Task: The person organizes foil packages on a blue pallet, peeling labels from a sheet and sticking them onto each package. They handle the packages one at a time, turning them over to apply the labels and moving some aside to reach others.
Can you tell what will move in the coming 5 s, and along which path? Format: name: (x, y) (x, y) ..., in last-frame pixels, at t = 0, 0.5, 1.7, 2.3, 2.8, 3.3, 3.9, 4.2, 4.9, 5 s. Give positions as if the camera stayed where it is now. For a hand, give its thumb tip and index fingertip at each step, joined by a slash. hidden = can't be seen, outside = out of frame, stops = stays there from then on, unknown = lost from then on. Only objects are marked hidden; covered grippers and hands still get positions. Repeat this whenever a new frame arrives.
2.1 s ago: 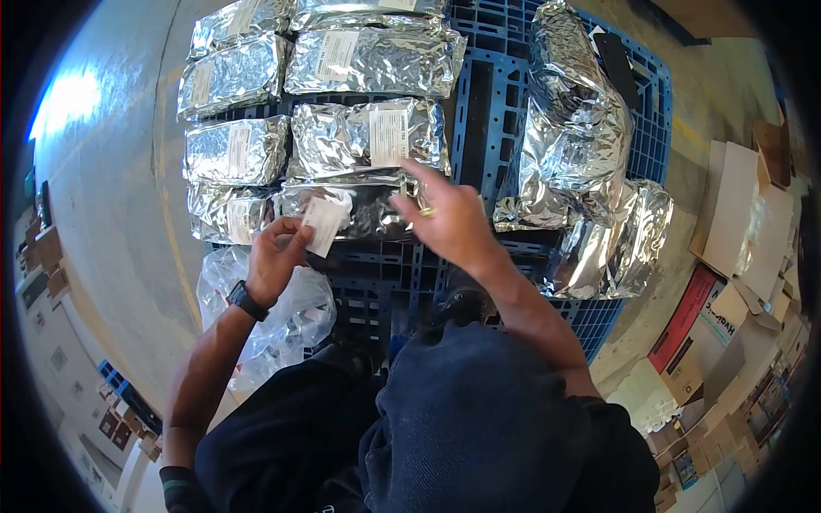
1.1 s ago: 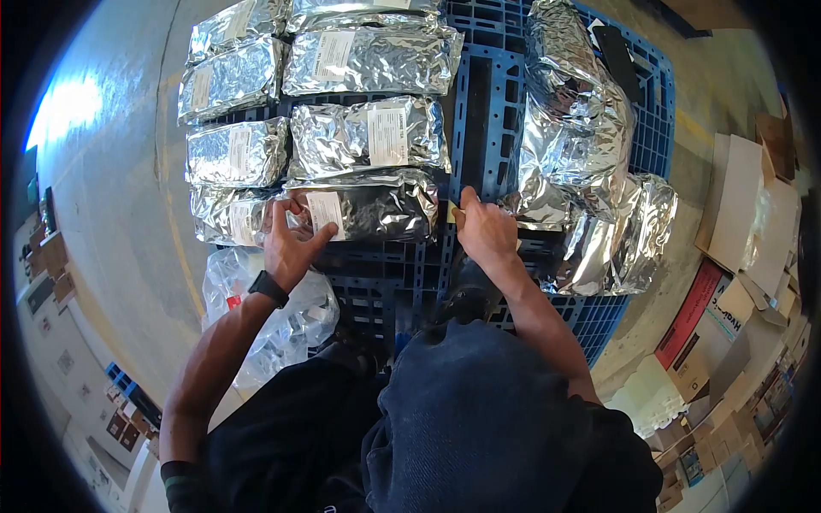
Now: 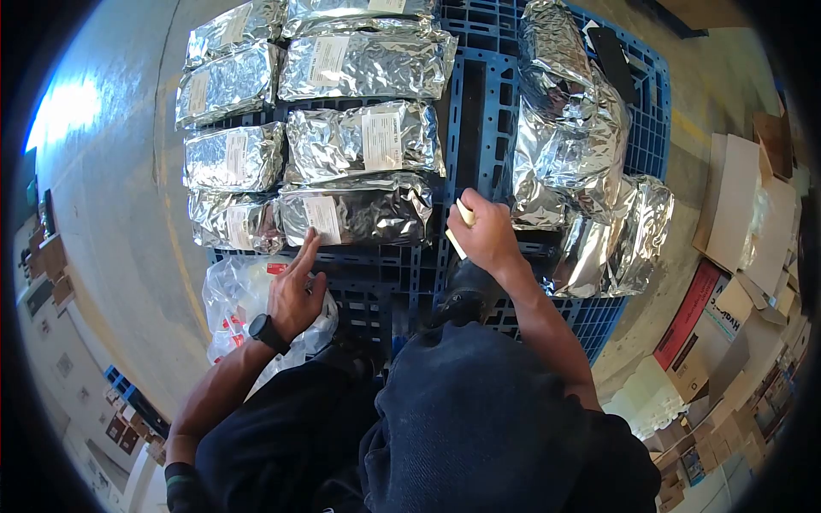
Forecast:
bunch of yellow backing papers: (460, 224) (340, 280) hidden hidden hidden hidden hidden hidden hidden hidden
yellow backing paper: hidden hidden hidden hidden (340, 269) (312, 263) (334, 295) (313, 294) (283, 278) (258, 263)
silver foil package: (555, 63) (555, 63) (555, 63) (555, 63) (555, 63) (560, 35) outside outside (226, 34) (226, 34)
left hand: (319, 278)/(318, 234) (350, 295)/(367, 291) (254, 339)/(239, 328) (247, 367)/(246, 353) (180, 274)/(172, 256) (354, 280)/(367, 274) (328, 283)/(349, 281) (311, 291)/(332, 272) (293, 284)/(300, 271) (268, 261)/(275, 251)
right hand: (453, 210)/(467, 214) (331, 272)/(355, 273) (288, 340)/(294, 339) (305, 341)/(280, 342) (520, 92)/(547, 51) (554, 47)/(589, 26) outside unknown

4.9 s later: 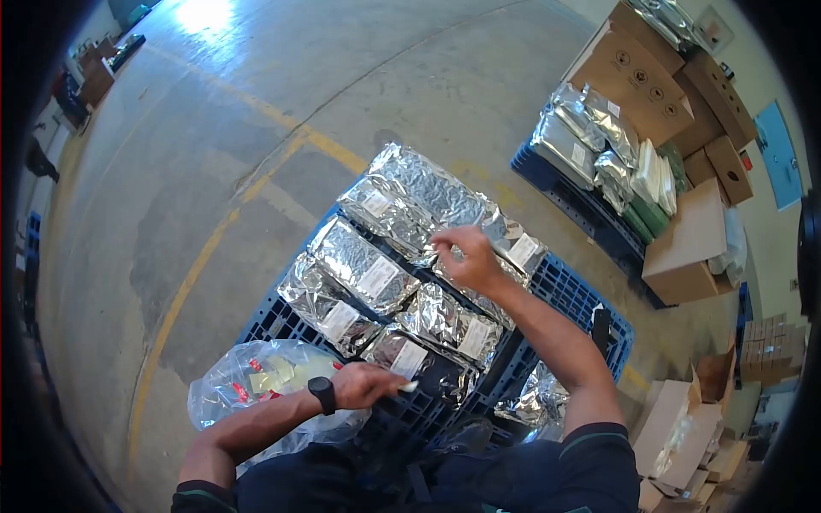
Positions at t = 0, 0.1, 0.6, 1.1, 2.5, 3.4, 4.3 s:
yellow backing paper: (407, 385) (403, 368) (333, 436) (287, 383) hidden hidden hidden
clear plastic bag with red marks: (269, 389) (269, 389) (269, 389) (285, 400) (298, 391) stops
stack of label sheets: hidden hidden hidden (244, 375) (339, 350) (344, 335) hidden
left hand: (392, 391)/(403, 386) (393, 368)/(399, 364) (244, 341)/(245, 314) (250, 362)/(249, 359) (353, 351)/(348, 353) (367, 346)/(355, 337) (292, 272)/(295, 253)
right hand: (440, 255)/(434, 241) (408, 304)/(405, 291) (343, 419)/(341, 416) (301, 397)/(291, 373) (360, 348)/(358, 348) (366, 331)/(363, 332) (372, 299)/(372, 296)

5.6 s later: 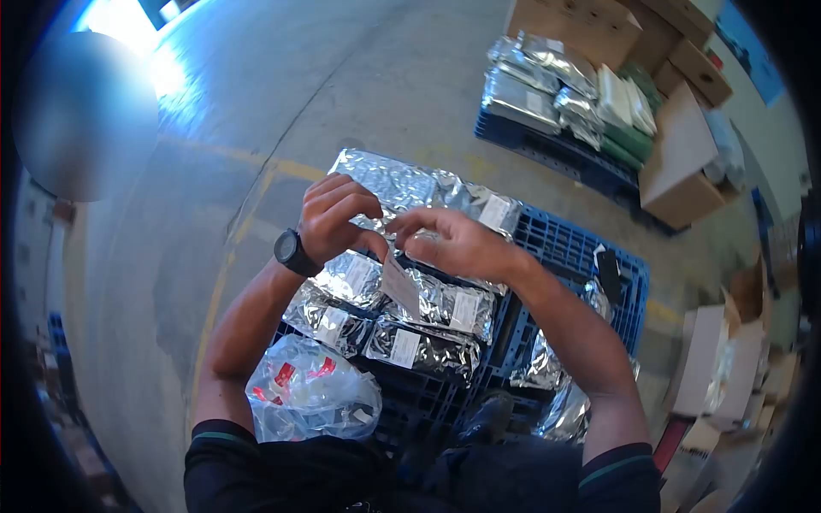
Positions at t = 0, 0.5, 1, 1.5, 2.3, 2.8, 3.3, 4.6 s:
stack of label sheets: (399, 282) (340, 273) (344, 275) (368, 248) (379, 259) (384, 260) (390, 260) (379, 269)
left hand: (393, 255)/(371, 216) (324, 246)/(319, 232) (326, 247)/(338, 227) (382, 258)/(376, 256) (392, 267)/(385, 263) (395, 269)/(390, 266) (401, 270)/(393, 263) (393, 278)/(388, 278)
right hand: (405, 250)/(391, 228) (409, 185)/(417, 185) (424, 197)/(430, 178) (392, 261)/(390, 254) (398, 265)/(400, 265) (400, 265)/(403, 266) (410, 265)/(407, 269) (403, 274)/(398, 280)

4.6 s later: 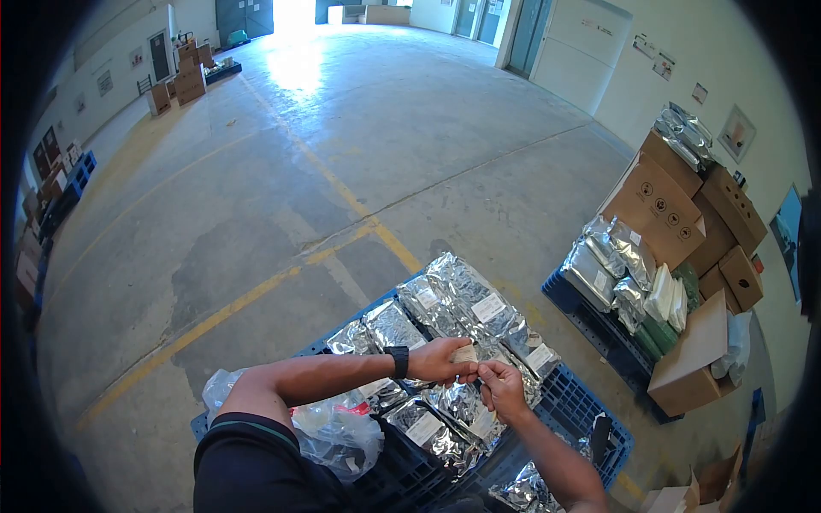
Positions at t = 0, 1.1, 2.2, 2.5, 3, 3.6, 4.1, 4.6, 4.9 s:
silver foil package: hidden (582, 464) (582, 464) (582, 464) (582, 464) (582, 464) (582, 464) (572, 469) (563, 474)
stack of label sheets: (466, 355) (449, 377) (466, 412) hidden hidden hidden hidden hidden hidden
white printed label: hidden hidden (578, 470) (595, 483) (582, 480) (572, 486) (568, 487) (565, 489) (541, 477)
yellow backing paper: hidden (479, 429) (560, 507) outside (614, 476) hidden hidden hidden hidden
left hand: (479, 366)/(469, 365) (454, 362)/(444, 352) (480, 426)/(490, 409) (484, 433)/(493, 418) (475, 436)/(484, 423) (474, 437)/(482, 423) (473, 437)/(479, 424) (454, 458)/(456, 449) (452, 472)/(456, 466)
right hand: (481, 367)/(471, 369) (485, 405)/(481, 424) (589, 476)/(583, 484) (602, 488)/(596, 499) (581, 485)/(585, 486) (575, 479)/(578, 482) (563, 499)/(571, 493) (580, 486)/(560, 499) (563, 496)/(546, 500)

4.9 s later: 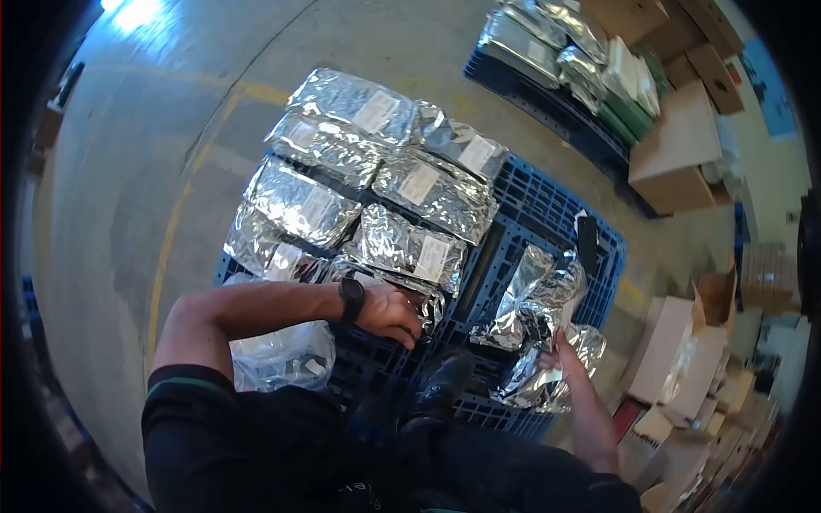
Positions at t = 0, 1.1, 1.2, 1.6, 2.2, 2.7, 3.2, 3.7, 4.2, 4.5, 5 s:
silver foil package: (554, 301) (309, 223) (291, 216) (288, 203) (291, 207) (291, 207) (291, 207) (291, 207) (291, 207) (292, 194) (289, 187)
silver foil package: (516, 298) (516, 298) (516, 298) (520, 299) (527, 261) (443, 155) stops
silver foil package: (529, 377) (529, 377) (529, 377) (529, 377) (529, 377) (529, 377) (529, 377) (540, 353) (517, 328) stops
white printed label: (529, 309) (287, 259) (274, 249) (272, 239) (274, 243) (274, 243) (274, 243) (274, 243) hidden hidden hidden
left hand: (409, 348)/(412, 336) (267, 253)/(268, 203) (256, 239)/(252, 204) (249, 223)/(253, 198) (202, 512)/outside outside (228, 508)/(209, 512) (312, 499)/outside (324, 293)/(345, 275) (286, 238)/(267, 189) (285, 233)/(264, 187)
right hand: (562, 326)/(544, 333) (376, 341)/(386, 339) (429, 305)/(440, 309) (505, 303)/(531, 316) (533, 265)/(535, 278) (445, 163)/(475, 177) (549, 365)/(563, 376) (512, 379)/(531, 390) (498, 362)/(505, 358) stops

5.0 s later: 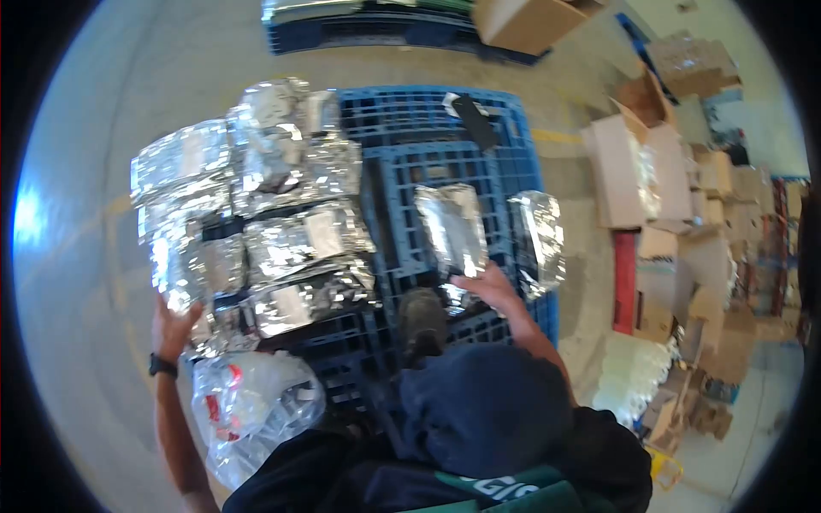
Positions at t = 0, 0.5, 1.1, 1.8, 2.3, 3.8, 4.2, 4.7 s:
silver foil package: (177, 267) (182, 278) (175, 277) (176, 275) (176, 278) (168, 284) stops
silver foil package: (453, 241) (456, 240) (444, 217) (223, 276) (207, 282) (217, 271) stops
silver foil package: (538, 242) (538, 242) (538, 242) (538, 242) (538, 242) (303, 278) (289, 278) (289, 278)
white printed label: hidden (198, 325) (190, 325) (187, 320) (183, 320) (175, 323) stops
yellow backing paper: hidden hidden hidden hidden hidden hidden (361, 292) (379, 346)
left hand: (198, 306)/(162, 281) (200, 306)/(156, 273) (182, 309)/(147, 279) (158, 298)/(147, 281) (149, 295)/(149, 282) (244, 307)/(245, 298) (260, 341)/(263, 322) (323, 329)/(310, 329)
right hand: (456, 280)/(462, 273) (459, 286)/(470, 266) (471, 259)/(477, 247) (260, 313)/(262, 300) (246, 338)/(241, 312) (344, 232)/(293, 249) (344, 300)/(333, 290) (330, 326)/(327, 331)

